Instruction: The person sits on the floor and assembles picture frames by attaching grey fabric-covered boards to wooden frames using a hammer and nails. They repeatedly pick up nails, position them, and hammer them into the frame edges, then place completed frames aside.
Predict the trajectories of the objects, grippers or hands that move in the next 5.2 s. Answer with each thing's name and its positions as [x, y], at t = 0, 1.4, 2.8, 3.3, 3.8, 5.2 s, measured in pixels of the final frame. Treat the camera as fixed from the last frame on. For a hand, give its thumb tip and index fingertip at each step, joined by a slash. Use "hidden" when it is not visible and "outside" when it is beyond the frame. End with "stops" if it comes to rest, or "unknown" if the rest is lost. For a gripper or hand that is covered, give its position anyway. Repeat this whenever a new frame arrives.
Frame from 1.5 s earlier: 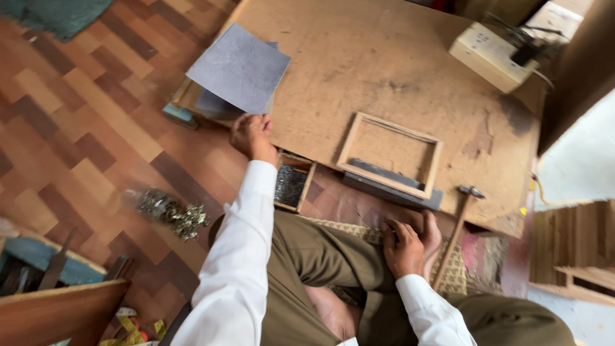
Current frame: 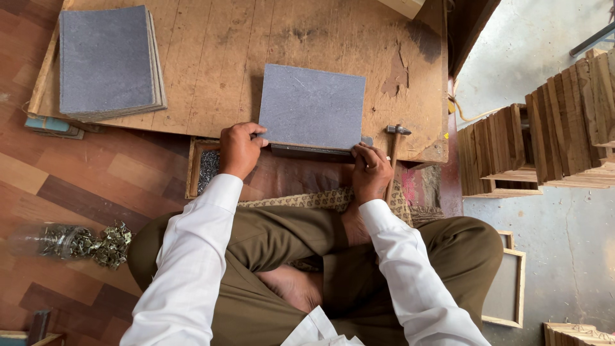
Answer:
small hammer with wooden handle: [393, 168] [393, 168] [393, 168] [392, 189] [375, 185] [398, 174]
left hand: [265, 141]/[263, 130] [220, 175]/[220, 174] [341, 140]/[343, 140] [344, 141]/[345, 141] [346, 141]/[345, 143] [331, 138]/[331, 138]
right hand: [356, 149]/[357, 145] [356, 147]/[352, 144] [359, 154]/[364, 143] [390, 210]/[378, 211] [382, 227]/[387, 220] [395, 227]/[400, 217]

